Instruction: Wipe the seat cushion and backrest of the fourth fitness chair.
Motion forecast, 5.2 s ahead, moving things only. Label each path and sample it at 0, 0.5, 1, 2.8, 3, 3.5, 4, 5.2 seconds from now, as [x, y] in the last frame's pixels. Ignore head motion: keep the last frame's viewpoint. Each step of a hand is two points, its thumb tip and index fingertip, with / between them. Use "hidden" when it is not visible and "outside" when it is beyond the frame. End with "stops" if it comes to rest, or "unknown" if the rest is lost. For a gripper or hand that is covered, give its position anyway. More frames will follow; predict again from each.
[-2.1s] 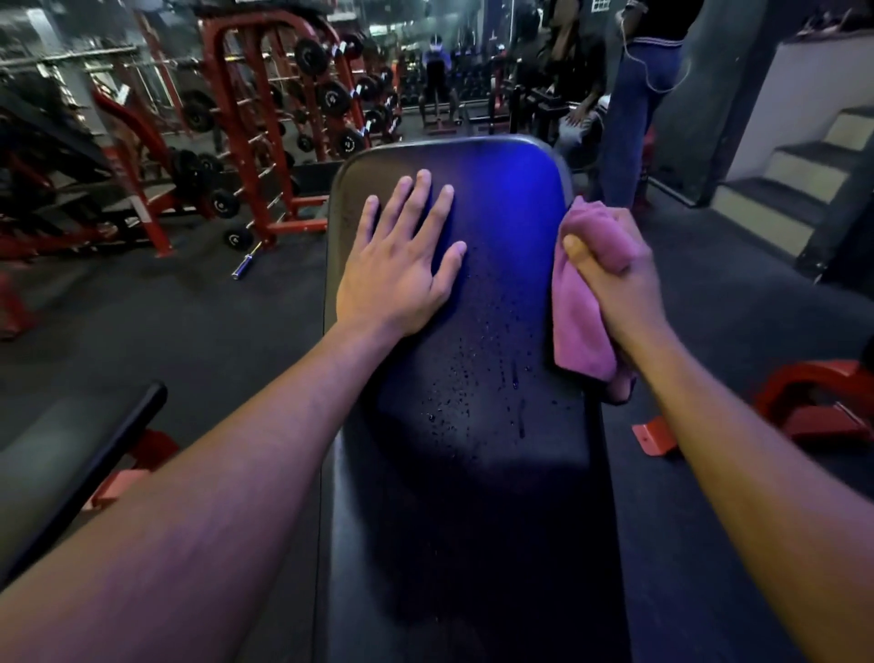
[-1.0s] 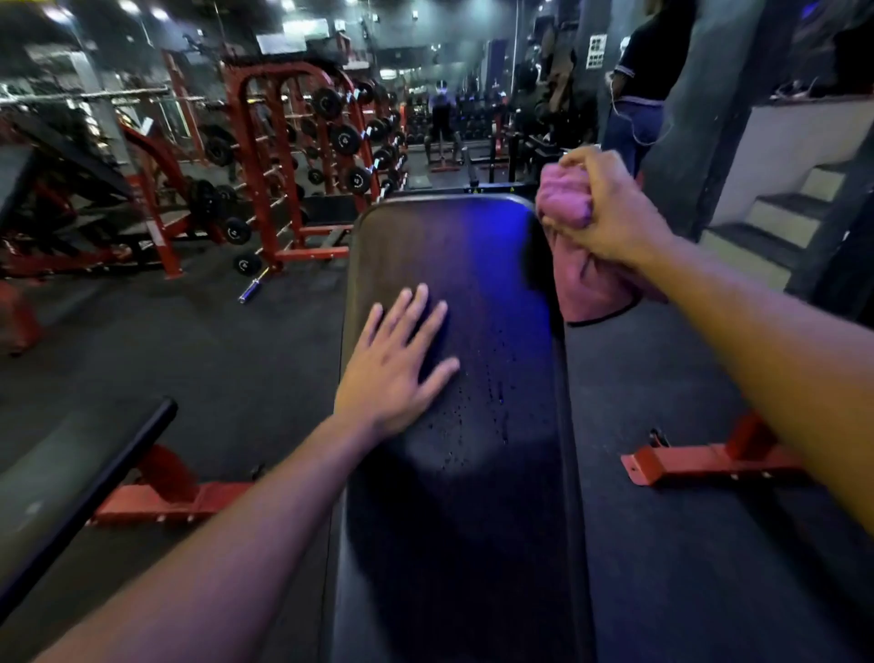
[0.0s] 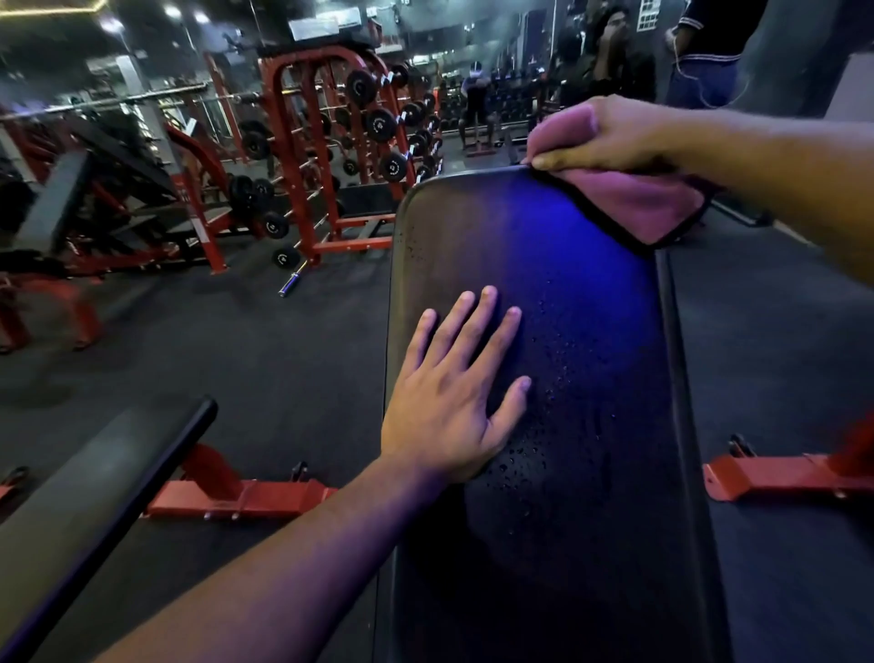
pink cleaning cloth: [621, 180] [586, 175] [496, 180] [521, 180] [637, 224] [677, 388] [650, 261] [519, 253]
left hand: [516, 373]/[503, 308] [508, 373]/[502, 310] [533, 474]/[508, 394] [522, 485]/[516, 406] [519, 484]/[514, 406] [515, 477]/[511, 404] [513, 476]/[508, 407] [512, 545]/[491, 459]
right hand: [526, 172]/[519, 170] [506, 176]/[497, 173] [407, 209]/[404, 189] [448, 191]/[438, 157] [532, 225]/[549, 165] [606, 399]/[588, 328] [584, 292]/[575, 228] [455, 265]/[440, 200]

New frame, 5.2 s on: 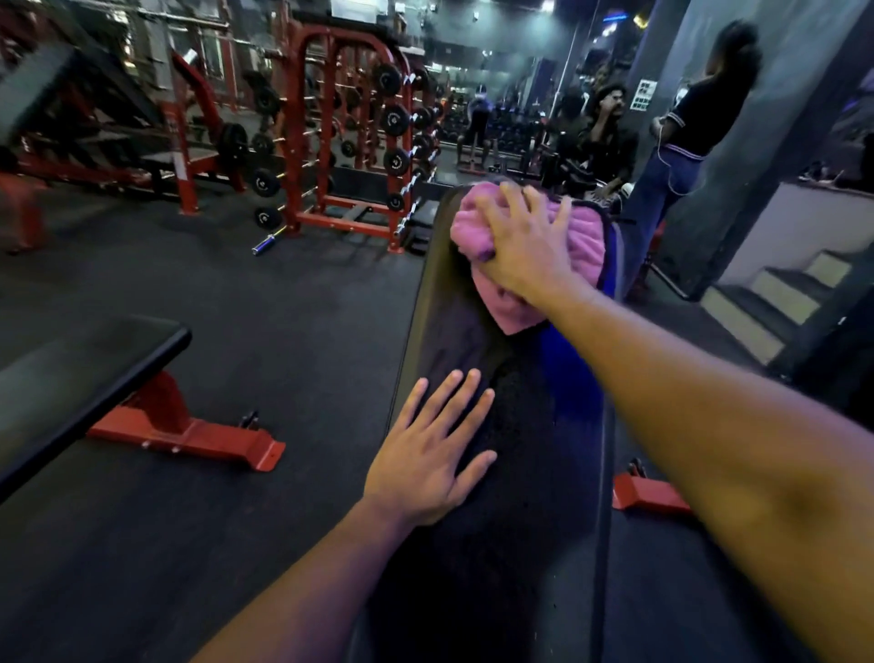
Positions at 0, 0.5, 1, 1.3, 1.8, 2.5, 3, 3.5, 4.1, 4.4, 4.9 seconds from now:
pink cleaning cloth: [529, 253] [536, 285] [490, 293] [487, 241] [603, 385] [595, 422] [594, 419] [595, 531] [611, 430] [610, 551] [604, 614]
left hand: [486, 446]/[481, 389] [477, 448]/[479, 395] [478, 449]/[480, 393] [478, 447]/[481, 392] [485, 475]/[476, 416] [486, 522]/[473, 455] [471, 514]/[473, 455] [483, 515]/[473, 455] [526, 398]/[529, 346] stops
right hand: [482, 250]/[482, 201] [500, 300]/[477, 264] [468, 320]/[433, 290] [453, 269]/[429, 225] [570, 381]/[557, 327] [563, 409]/[573, 350] [552, 418]/[553, 360] [558, 516]/[545, 455] [606, 388]/[601, 372] [600, 486]/[602, 455] [591, 555]/[590, 521]

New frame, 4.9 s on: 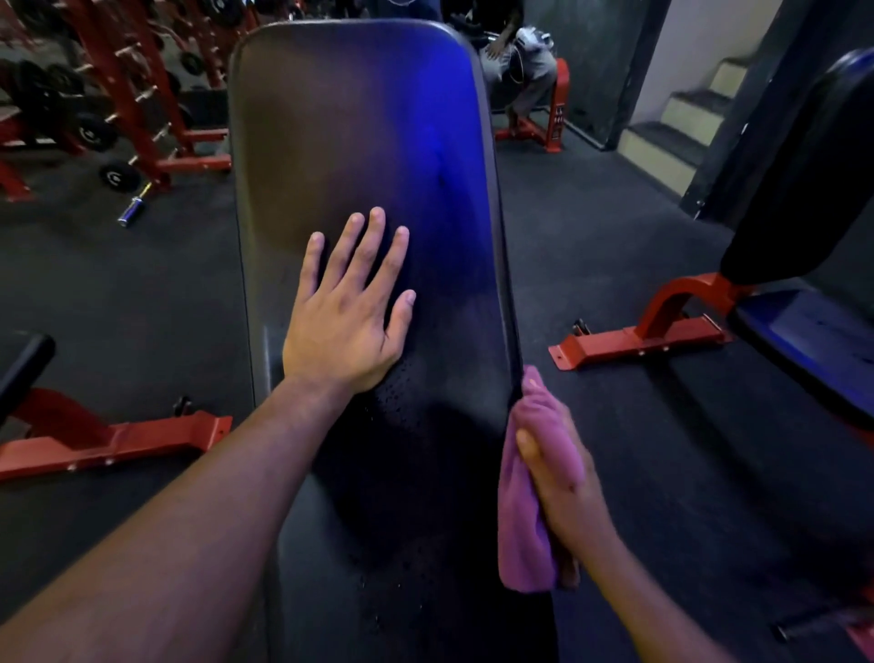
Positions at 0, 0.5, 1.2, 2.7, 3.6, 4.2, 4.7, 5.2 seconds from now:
pink cleaning cloth: [534, 481] [504, 388] [415, 266] [370, 347] [295, 285] [210, 203] [276, 390] [237, 254]
left hand: [399, 288]/[389, 228] [402, 288]/[389, 229] [386, 514]/[361, 449] [384, 566]/[353, 498] [381, 567]/[352, 499] [396, 572]/[358, 493] stops
right hand: [513, 431]/[507, 398] [496, 361]/[507, 309] [364, 296]/[351, 226] [341, 372]/[274, 331] [255, 359]/[225, 319] [179, 277]/[162, 258] [244, 476]/[257, 434] [229, 330]/[237, 291]

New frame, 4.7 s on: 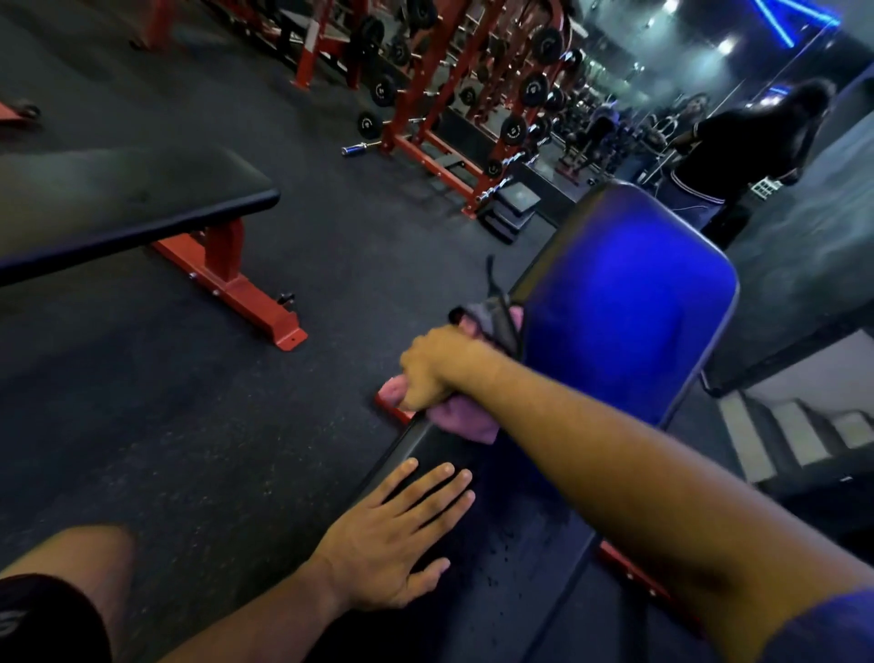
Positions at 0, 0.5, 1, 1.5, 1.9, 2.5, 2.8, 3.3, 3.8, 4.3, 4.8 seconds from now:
pink cleaning cloth: [462, 376] [519, 287] [486, 344] [421, 387] [575, 556] [594, 545] [564, 585] [581, 536] [528, 612] outside [565, 574]
left hand: [443, 554]/[462, 485] [441, 553]/[463, 486] [436, 539]/[463, 483] [430, 538]/[448, 500] [438, 545]/[464, 491] [441, 565]/[458, 504] stops
right hand: [405, 408]/[420, 388] [474, 320]/[493, 302] [431, 369]/[449, 343] [352, 403]/[363, 379] [572, 515]/[603, 472] [578, 513]/[631, 479] [529, 568]/[576, 517] [539, 506]/[585, 458] [490, 580]/[526, 514] outside/[586, 617] [573, 543]/[603, 527]

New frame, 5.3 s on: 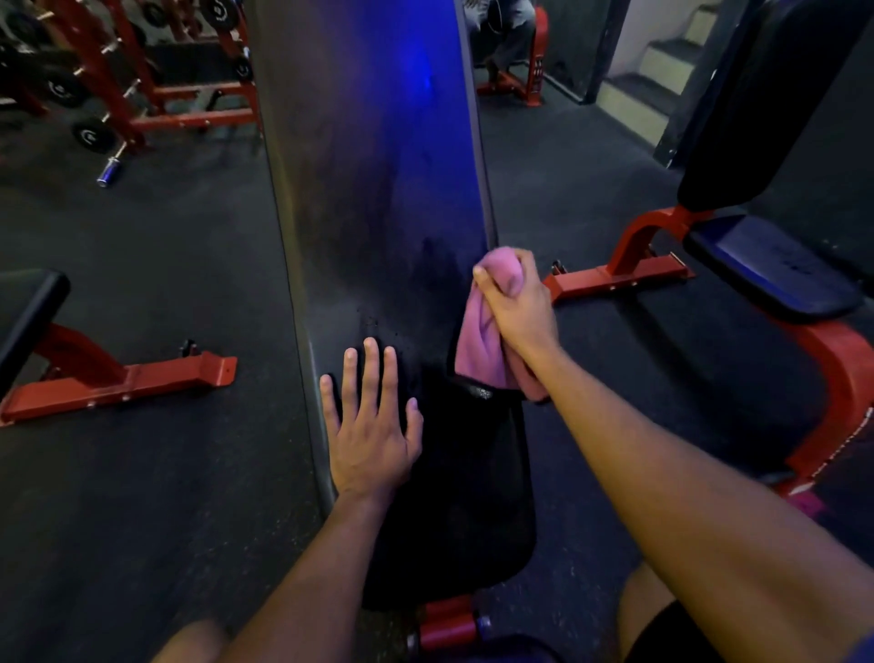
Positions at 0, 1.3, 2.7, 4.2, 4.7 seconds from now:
pink cleaning cloth: [494, 325] [505, 462] [524, 548] [513, 575] [500, 605]
left hand: [406, 399]/[378, 352] [415, 490]/[384, 444] [411, 490]/[388, 445] [386, 488]/[375, 439] [388, 487]/[374, 437]
right hand: [477, 272]/[497, 262] [502, 455]/[521, 407] [528, 518]/[533, 464] [491, 608]/[454, 562] [480, 631]/[449, 575]

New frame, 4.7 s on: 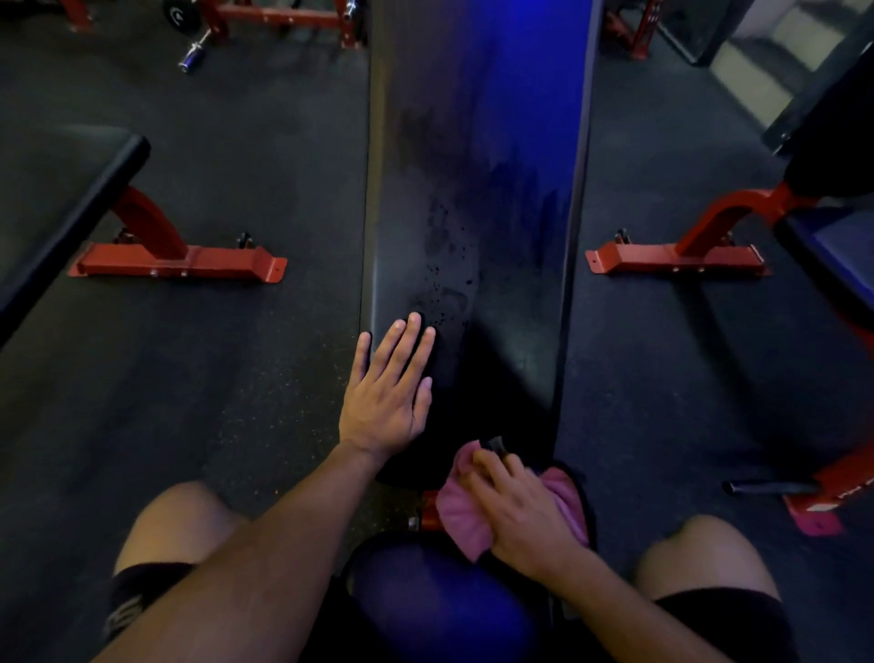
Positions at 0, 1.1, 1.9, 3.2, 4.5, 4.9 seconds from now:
pink cleaning cloth: [505, 503] [438, 150] [409, 213] [376, 166] [476, 332] [480, 335]
left hand: [423, 376]/[420, 326] [419, 351]/[397, 300] [419, 353]/[398, 304] [420, 354]/[399, 297] [465, 508]/[441, 448] [454, 613]/[453, 529]
right hand: [482, 520]/[463, 468] [401, 181]/[389, 115] [396, 254]/[352, 206] [342, 205]/[350, 177] [460, 379]/[424, 323] [465, 354]/[425, 329]

